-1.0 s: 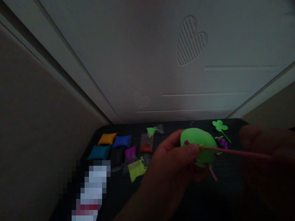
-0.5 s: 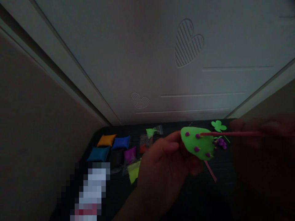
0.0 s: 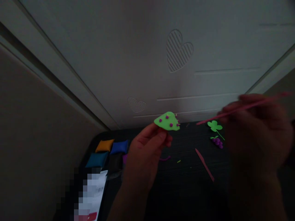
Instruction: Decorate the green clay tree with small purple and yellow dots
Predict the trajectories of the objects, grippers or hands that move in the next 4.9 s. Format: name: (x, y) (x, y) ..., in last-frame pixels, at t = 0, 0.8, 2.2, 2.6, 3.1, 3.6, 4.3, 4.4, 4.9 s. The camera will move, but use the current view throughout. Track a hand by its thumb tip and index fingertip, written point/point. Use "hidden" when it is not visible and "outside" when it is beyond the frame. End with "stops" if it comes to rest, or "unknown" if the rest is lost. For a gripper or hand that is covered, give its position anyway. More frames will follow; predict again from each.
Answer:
green clay tree with purple dots: (167, 123) (170, 125) (186, 137) (185, 136) (186, 135) (186, 135) (186, 137) (186, 137) (183, 136)
thin pink sculpting stick: (243, 108) (183, 153) stops
left hand: (166, 133)/(168, 122) (164, 134)/(166, 122) (172, 135)/(183, 131) (173, 136)/(179, 127) (180, 138)/(181, 129) (181, 150)/(183, 133) (180, 153)/(183, 130) (181, 153)/(184, 131) (181, 150)/(183, 131)
right hand: (224, 111)/(223, 99) (176, 132)/(175, 131) (198, 146)/(196, 131) (196, 144)/(195, 130) (195, 141)/(194, 128) (196, 138)/(194, 127) (198, 137)/(195, 128) (197, 136)/(195, 128) (194, 135)/(192, 127)

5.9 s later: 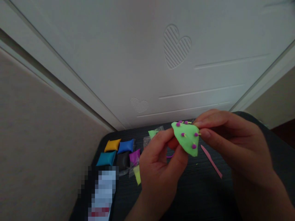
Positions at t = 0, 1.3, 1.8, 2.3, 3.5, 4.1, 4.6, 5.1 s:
green clay tree with purple dots: (186, 138) (189, 143) (182, 128) (174, 127) (155, 116) (159, 118) (159, 117) (164, 118)
left hand: (186, 146)/(187, 130) (184, 144)/(183, 130) (182, 138)/(177, 123) (171, 144)/(169, 127) (158, 122)/(155, 118) (162, 124)/(155, 117) (162, 124)/(157, 118) (166, 125)/(162, 118)
right hand: (199, 136)/(197, 129) (205, 146)/(203, 134) (194, 123)/(192, 116) (202, 113)/(200, 109) (202, 114)/(200, 110) (200, 114)/(197, 110) (198, 115)/(195, 112) (194, 118)/(191, 113)

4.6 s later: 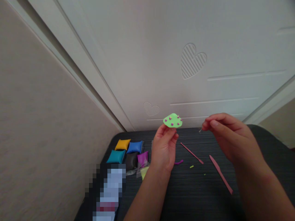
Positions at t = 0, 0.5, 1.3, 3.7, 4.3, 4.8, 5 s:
green clay tree with purple dots: (173, 122) (178, 123) (187, 126) (197, 140) stops
thin purple clay strip: (179, 162) (179, 162) (179, 162) hidden (187, 169) (190, 169) (190, 170)
left hand: (175, 128)/(170, 122) (179, 129)/(174, 122) (189, 132)/(186, 126) (172, 157)/(176, 153) (186, 169)/(187, 169) (188, 170)/(190, 170) (188, 169)/(191, 170)
right hand: (211, 123)/(208, 120) (207, 125)/(205, 120) (196, 136)/(202, 106) (174, 167)/(169, 163) (194, 169)/(190, 165) (195, 172)/(193, 169) (196, 173)/(192, 170)

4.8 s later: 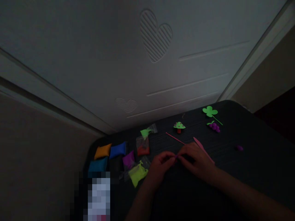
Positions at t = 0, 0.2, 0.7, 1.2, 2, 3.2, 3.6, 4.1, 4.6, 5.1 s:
thin purple clay strip: (176, 157) (176, 158) (177, 162) (175, 164) hidden hidden hidden (176, 162) (177, 162) hidden
left hand: (175, 159)/(176, 158) (174, 158)/(177, 158) (178, 161)/(180, 164) (177, 161)/(180, 161) (171, 154)/(173, 154) (174, 158)/(173, 155) (174, 157)/(173, 155) (176, 162)/(177, 161) (177, 162)/(178, 162) (173, 156)/(175, 156)
right hand: (181, 158)/(178, 157) (182, 160)/(178, 158) (182, 164)/(179, 162) (182, 163)/(177, 160) (182, 178)/(180, 179) (184, 165)/(180, 164) (185, 164)/(178, 162) (182, 164)/(176, 161) (182, 164)/(178, 163) (186, 157)/(185, 157)

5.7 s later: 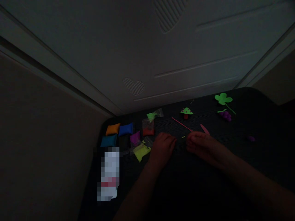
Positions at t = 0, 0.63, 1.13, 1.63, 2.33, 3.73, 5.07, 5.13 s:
right hand: (191, 138)/(189, 139) (185, 141)/(183, 142) (184, 140)/(182, 142) (185, 138)/(181, 144) (189, 135)/(184, 143) (185, 148)/(178, 140) (185, 145)/(180, 141) (185, 145)/(180, 141)

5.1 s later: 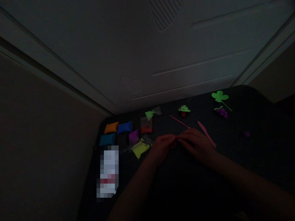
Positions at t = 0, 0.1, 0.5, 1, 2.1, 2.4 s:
left hand: (173, 137)/(177, 137) (173, 136)/(177, 137) (173, 136)/(178, 137) (175, 138)/(178, 139) (172, 134)/(175, 130) (172, 134)/(176, 130)

